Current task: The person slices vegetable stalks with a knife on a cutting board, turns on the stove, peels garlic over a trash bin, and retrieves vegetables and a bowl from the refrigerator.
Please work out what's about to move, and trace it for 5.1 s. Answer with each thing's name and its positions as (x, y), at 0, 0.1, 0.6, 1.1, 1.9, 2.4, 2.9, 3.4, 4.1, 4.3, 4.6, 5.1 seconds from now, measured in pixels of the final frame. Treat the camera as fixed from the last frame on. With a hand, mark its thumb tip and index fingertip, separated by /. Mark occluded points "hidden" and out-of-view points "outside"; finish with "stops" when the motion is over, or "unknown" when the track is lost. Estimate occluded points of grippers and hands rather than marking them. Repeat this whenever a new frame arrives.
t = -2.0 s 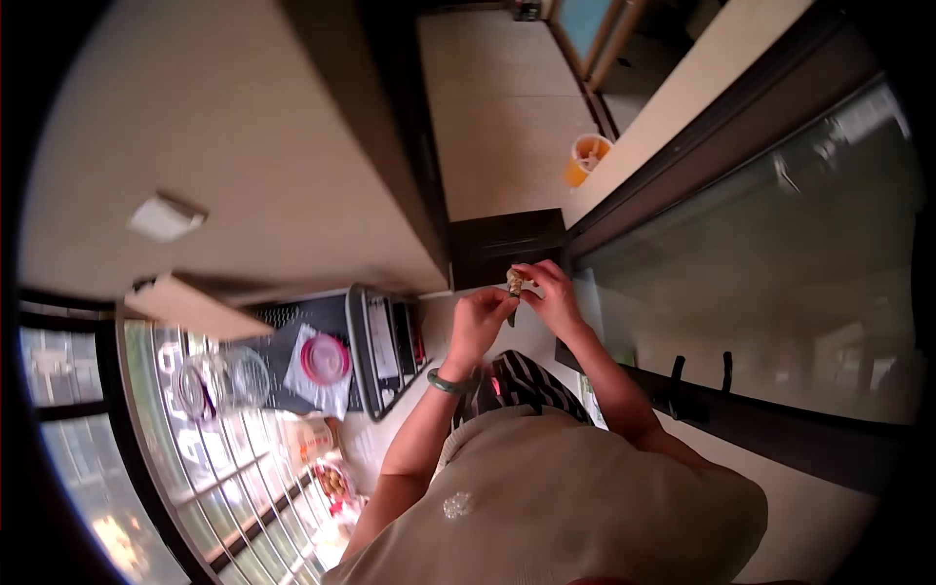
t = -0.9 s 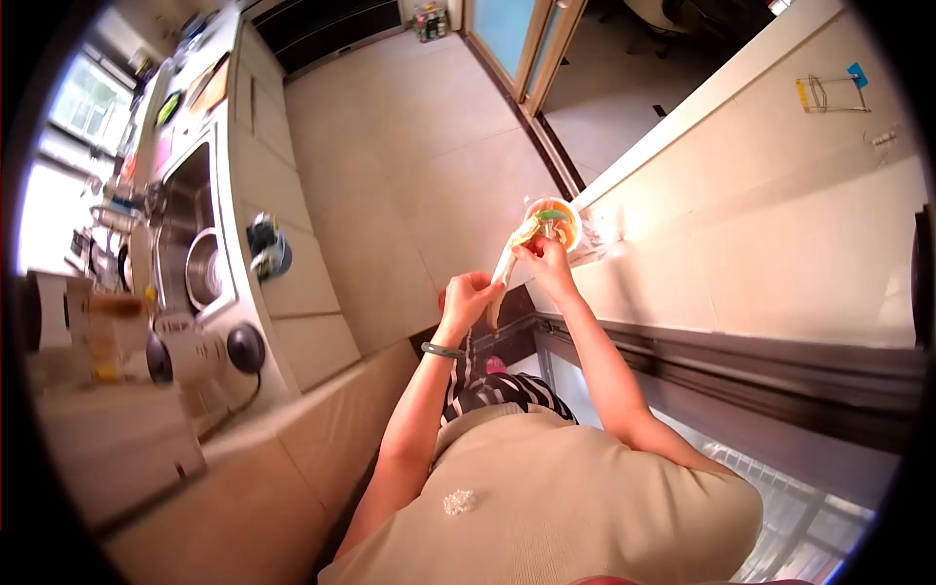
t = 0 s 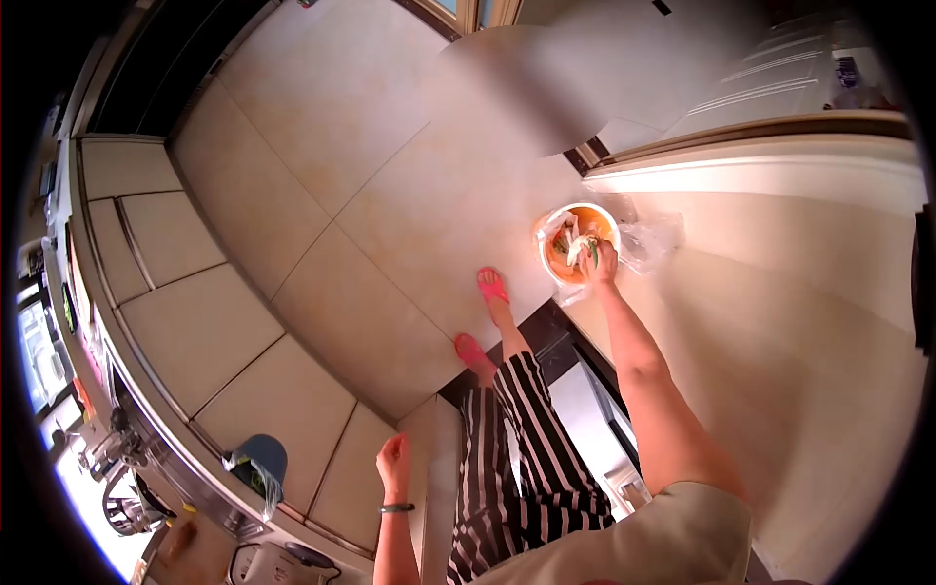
left hand: (405, 440)/(405, 436) (410, 427)/(409, 424) (378, 400)/(379, 389) (351, 58)/(328, 70) unknown
right hand: (584, 244)/(590, 244) (576, 244)/(579, 244) (606, 261)/(618, 277) (585, 109)/(589, 124) outside unknown

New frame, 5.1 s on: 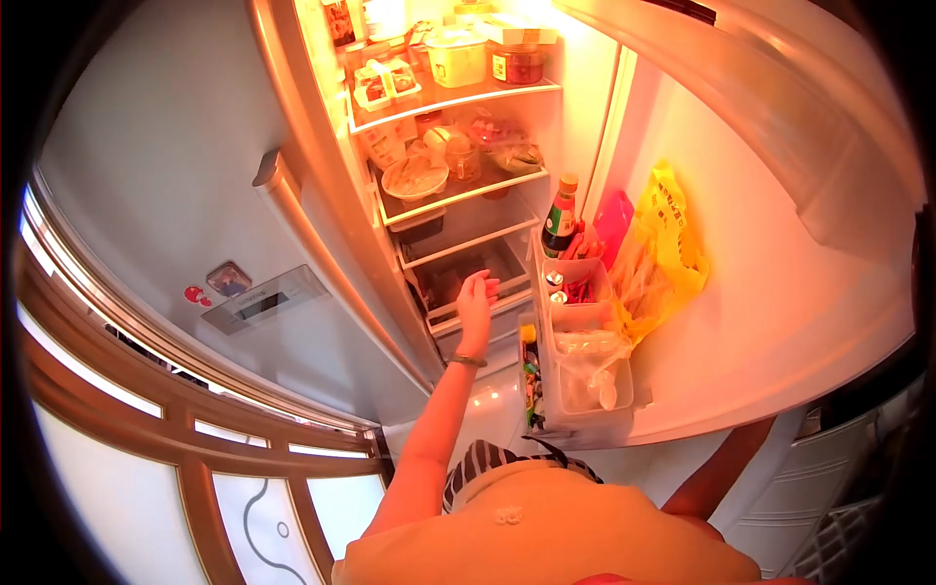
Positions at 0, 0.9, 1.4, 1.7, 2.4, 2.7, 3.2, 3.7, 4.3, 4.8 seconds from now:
silver refrigerator door with blue label: (724, 256) (734, 231) (715, 225) stops
plastic bag of green vegetables: (515, 156) (517, 151) (522, 145) (524, 151) (526, 153) (529, 159) (538, 167) (537, 164) (512, 166) (487, 236)
left hand: (478, 276)/(489, 272) (521, 154)/(505, 163) (515, 128)/(513, 145) (519, 137)/(507, 155) (518, 147)/(515, 158) (520, 154)/(500, 165) (513, 141)/(523, 165) (522, 153)/(537, 160) (498, 165)/(509, 163) (464, 259)/(482, 245)
right hand: (815, 377)/(805, 349) (815, 461)/(821, 426) (815, 524)/(823, 483) (788, 571)/(797, 543) (793, 529)/(782, 483) (789, 507)/(771, 456) (786, 525)/(765, 477) (786, 544)/(761, 512) (786, 507)/(764, 507) (700, 485)/(697, 472)

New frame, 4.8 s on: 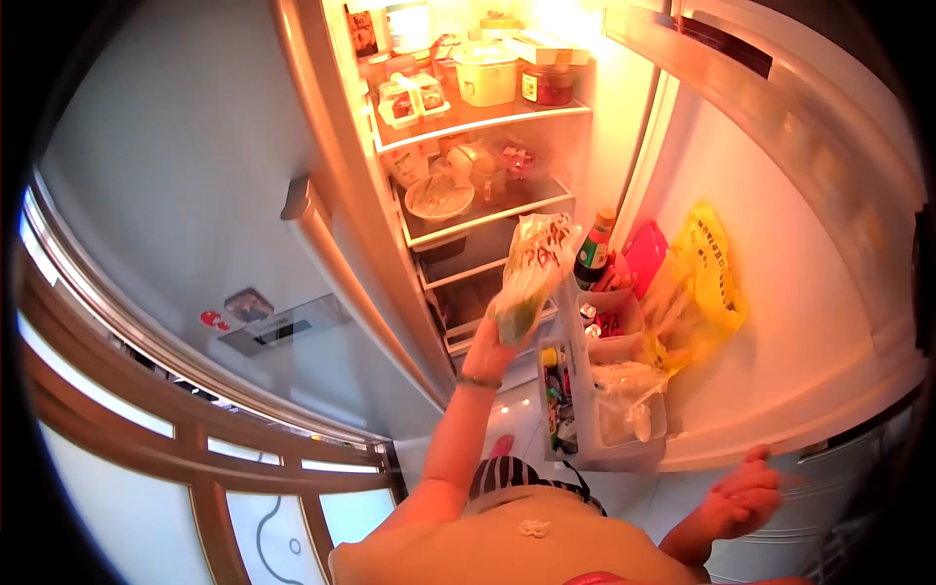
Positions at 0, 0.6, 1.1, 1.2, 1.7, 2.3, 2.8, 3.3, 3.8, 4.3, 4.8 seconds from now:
silver refrigerator door with blue label: (746, 256) (746, 256) (746, 256) (746, 256) (746, 256) (746, 256) (746, 256) (746, 256) (746, 256) (746, 256) (771, 356)
plastic bag of green vegetables: (532, 275) (448, 465) hidden hidden hidden hidden hidden outside (735, 488) (716, 493) (703, 570)
bowl covered with plastic wrap: (439, 196) (439, 196) (439, 196) (440, 196) (439, 196) (458, 225) (519, 419) (700, 524) (765, 400) (760, 380) hidden
left hand: (502, 293)/(521, 279) (414, 490)/(429, 477) unknown
right hand: (740, 517)/(733, 504) (522, 318)/(502, 317) (462, 203)/(453, 216) (461, 200)/(451, 211) (459, 197)/(457, 205) (481, 234)/(477, 241) (554, 448)/(546, 441) (710, 545)/(704, 540) (764, 410)/(763, 413) (764, 392)/(757, 389) (719, 409)/(697, 394)

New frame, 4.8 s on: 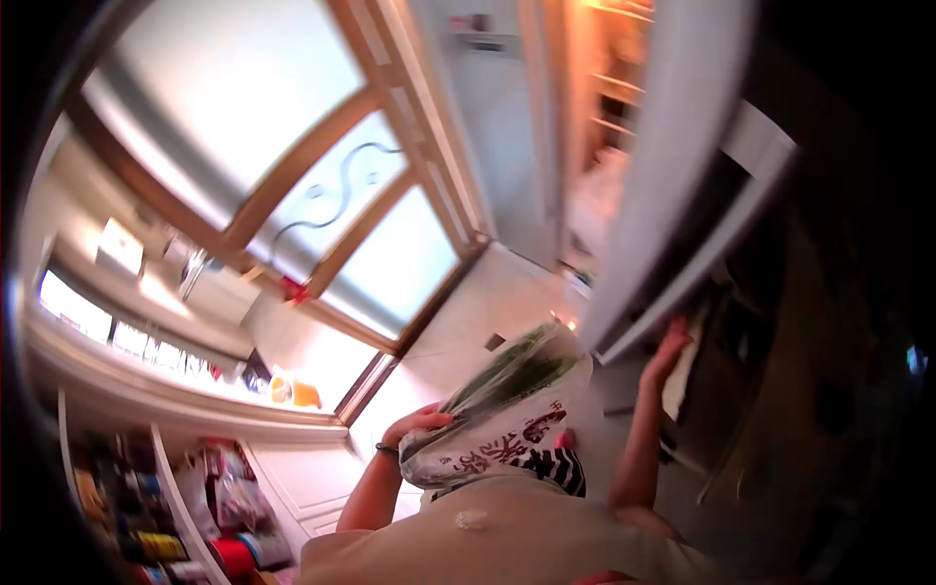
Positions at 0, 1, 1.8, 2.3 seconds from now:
silver refrigerator door with blue label: (702, 183) (264, 216) hidden hidden
plastic bag of green vegetables: (497, 409) (217, 335) (218, 222) (226, 187)
left hand: (449, 417)/(465, 409) (209, 355)/(215, 347) (210, 233)/(217, 228) (219, 194)/(225, 192)
right hand: (685, 337)/(684, 314) (346, 356)/(357, 357) (309, 261)/(312, 267) (287, 182)/(291, 183)

